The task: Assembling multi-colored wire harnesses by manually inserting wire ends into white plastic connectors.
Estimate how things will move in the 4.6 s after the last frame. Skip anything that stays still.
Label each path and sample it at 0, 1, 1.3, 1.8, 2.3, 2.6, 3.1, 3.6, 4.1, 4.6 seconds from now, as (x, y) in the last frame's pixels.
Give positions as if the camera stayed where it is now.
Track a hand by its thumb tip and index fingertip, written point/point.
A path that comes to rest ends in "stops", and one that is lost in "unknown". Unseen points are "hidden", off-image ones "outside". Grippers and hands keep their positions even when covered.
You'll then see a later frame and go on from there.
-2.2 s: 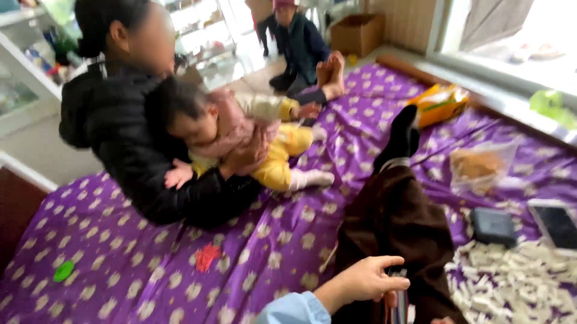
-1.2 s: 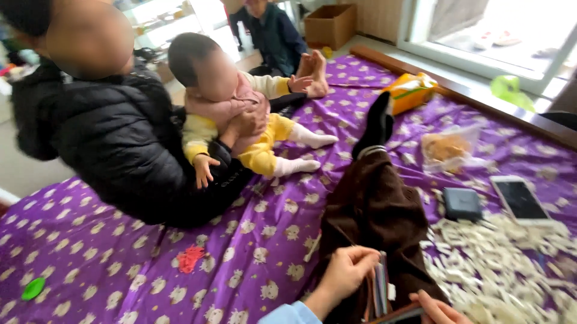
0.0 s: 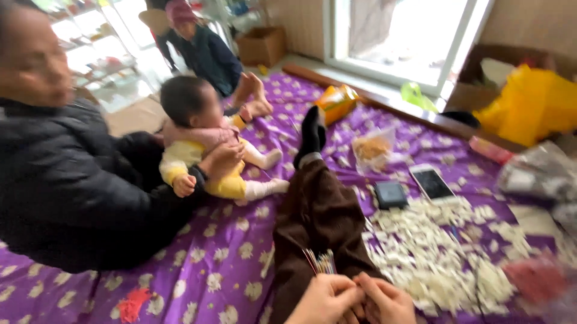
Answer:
multi-colored wire harness: (347, 315) (338, 310) (340, 313) (345, 307) (342, 309) (339, 307) (340, 313) (343, 310) (352, 313) outside
white plastic connector: hidden (375, 304) (375, 304) (370, 305) (366, 308) (363, 305) (363, 312) (365, 313) (363, 309) outside
handful of white plastic connectors: hidden (407, 323) outside (402, 316) (396, 307) (393, 307) (391, 312) (393, 314) hidden hidden
left hand: (359, 293)/(359, 306) (363, 309)/(364, 316) (364, 310)/(365, 318) (359, 310)/(360, 318) (358, 315)/(357, 321) (356, 310)/(358, 319) (353, 312)/outside (348, 313)/outside (353, 315)/(350, 315) (317, 297)/(319, 309)
right hand: (368, 281)/(359, 284) (381, 305)/(368, 292) (380, 305)/(368, 289) (376, 303)/(367, 292) (375, 309)/(366, 300) (370, 306)/(363, 299) (364, 313)/(358, 307) (369, 315)/(363, 308) (371, 316)/(364, 311) outside

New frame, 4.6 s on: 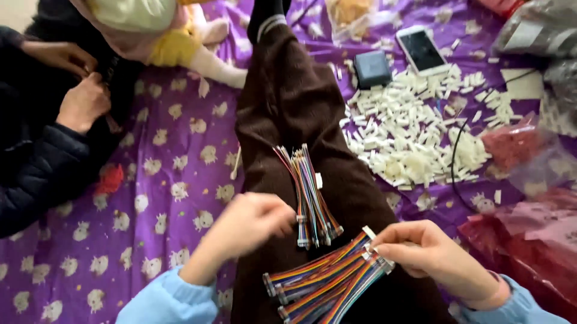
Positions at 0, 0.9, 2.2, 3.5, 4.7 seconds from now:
multi-colored wire harness: hidden (298, 190) (293, 191) (317, 260) (315, 257)
left hand: (287, 215)/(291, 226) (319, 242)/(331, 216) (326, 230)/(339, 220) (339, 228)/(344, 233) (337, 230)/(342, 232)
right hand: (384, 250)/(371, 256) (322, 244)/(322, 255) (330, 247)/(325, 248) (345, 207)/(326, 211) (346, 209)/(334, 217)

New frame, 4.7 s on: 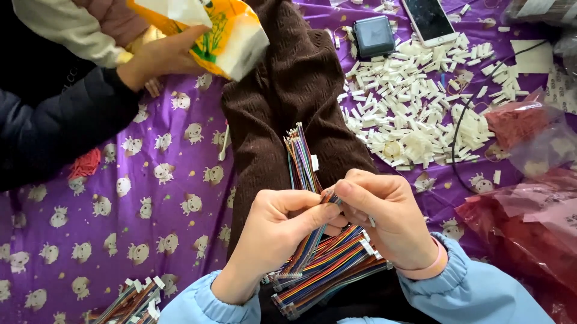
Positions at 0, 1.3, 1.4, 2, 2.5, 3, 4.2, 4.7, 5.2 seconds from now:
multi-colored wire harness: (309, 241) (310, 245) (308, 246) (307, 243) (304, 250) (294, 236) (284, 255) (281, 253) (278, 249)
handful of white plastic connectors: (371, 221) (363, 225) (364, 224) (362, 219) (356, 211) (351, 204) (381, 236) (383, 231) (369, 213)
left hand: (333, 212)/(338, 214) (329, 219)/(339, 217) (330, 218)/(339, 216) (328, 217)/(336, 213) (327, 220)/(338, 219) (314, 204)/(327, 201) (320, 241)/(325, 249) (320, 237)/(324, 244) (318, 232)/(320, 240)
right hand: (344, 188)/(331, 197) (337, 189)/(316, 204) (339, 185)/(316, 201) (340, 185)/(347, 212) (333, 195)/(317, 206) (358, 184)/(326, 170) (347, 223)/(331, 225) (347, 222)/(330, 216) (343, 224)/(330, 220)

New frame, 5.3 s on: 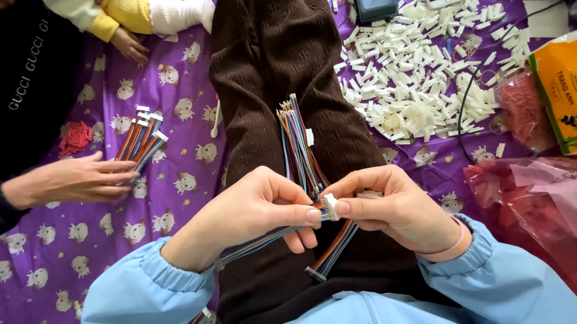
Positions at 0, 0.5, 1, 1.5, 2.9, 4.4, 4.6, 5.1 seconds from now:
multi-colored wire harness: (333, 250) (333, 250) (333, 250) (333, 250) (95, 250) hidden hidden hidden
multi-colored wire harness: (272, 237) (273, 239) (276, 236) (288, 224) (139, 224) hidden hidden hidden
bundle of multi-colored wires: (299, 149) (299, 149) (299, 149) (299, 149) (299, 149) (297, 171) (315, 208) (310, 198)
white plastic connector: (330, 207) (330, 207) (327, 202) (326, 210) (102, 150) hidden hidden hidden
handful of white plastic connectors: (369, 195) (370, 196) (365, 197) (361, 206) hidden hidden hidden hidden
left hand: (315, 220)/(318, 227) (316, 219)/(318, 229) (318, 215)/(322, 224) (314, 220)/(311, 233) (112, 212)/(122, 190) (300, 181)/(296, 159) (313, 218)/(311, 191) (292, 238)/(291, 235)
right hand: (341, 208)/(327, 203) (339, 209)/(329, 206) (333, 206)/(325, 202) (330, 215)/(324, 210) (299, 201)/(324, 196) (304, 184)/(293, 175) (327, 204)/(314, 208) (316, 250)/(326, 268)

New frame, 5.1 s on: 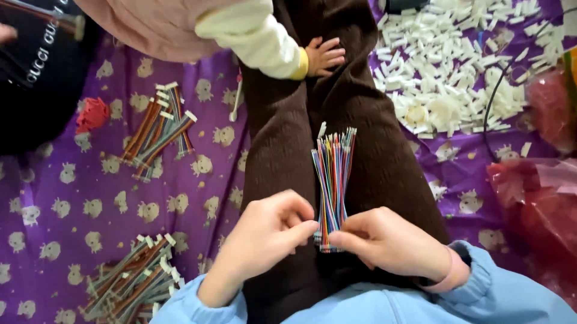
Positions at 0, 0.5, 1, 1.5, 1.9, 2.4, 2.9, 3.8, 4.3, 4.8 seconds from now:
multi-colored wire harness: hidden hidden hidden (336, 180) (317, 155) (294, 172) (301, 188) (315, 245) (316, 244) (310, 242)
left hand: (311, 229)/(310, 226) (320, 250)/(337, 219) (318, 275)/(336, 228) (340, 242)/(341, 228) (335, 225)/(354, 201) (310, 187)/(330, 185) (282, 158)/(300, 154) (343, 210)/(355, 205) (338, 212)/(350, 207) (338, 210)/(348, 198)
right hand: (334, 242)/(342, 260) (453, 255)/(441, 265) (419, 267)/(414, 277) (350, 231)/(343, 258) (344, 229)/(340, 243) (337, 234)/(333, 240) (331, 245)/(323, 250) (348, 179)/(331, 195) (350, 175)/(338, 198) (346, 181)/(329, 198)

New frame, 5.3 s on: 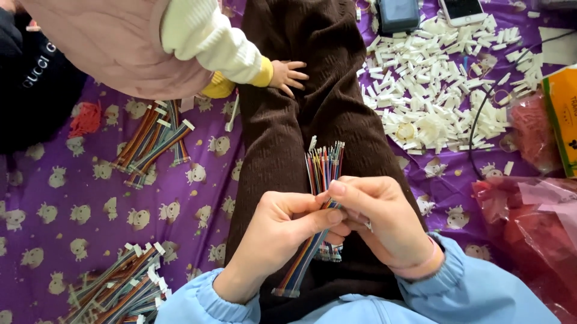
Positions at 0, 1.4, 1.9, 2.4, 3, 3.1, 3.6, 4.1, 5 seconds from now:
multi-colored wire harness: (307, 249) (285, 228) (289, 242) (276, 247) (279, 238) (273, 240) (274, 237) (279, 235) (287, 226)
white plastic connector: hidden (335, 183) (330, 206) (329, 210) (329, 202) (334, 202) (332, 206) (329, 208) (327, 211)
handful of white plastic connectors: (366, 223) (360, 210) (357, 230) (363, 229) (376, 220) (378, 218) (380, 223) (379, 226) (362, 208)
left hand: (333, 216)/(343, 212) (308, 202)/(321, 198) (320, 216)/(331, 219) (311, 226)/(320, 229) (316, 226)/(318, 235) stops
right hand: (339, 187)/(321, 205) (350, 194)/(323, 166) (335, 209)/(322, 202) (334, 210)/(322, 213) (342, 210)/(326, 199) (345, 208)/(329, 197) (347, 212)/(329, 199) (342, 208)/(328, 201) (334, 214)/(326, 209)

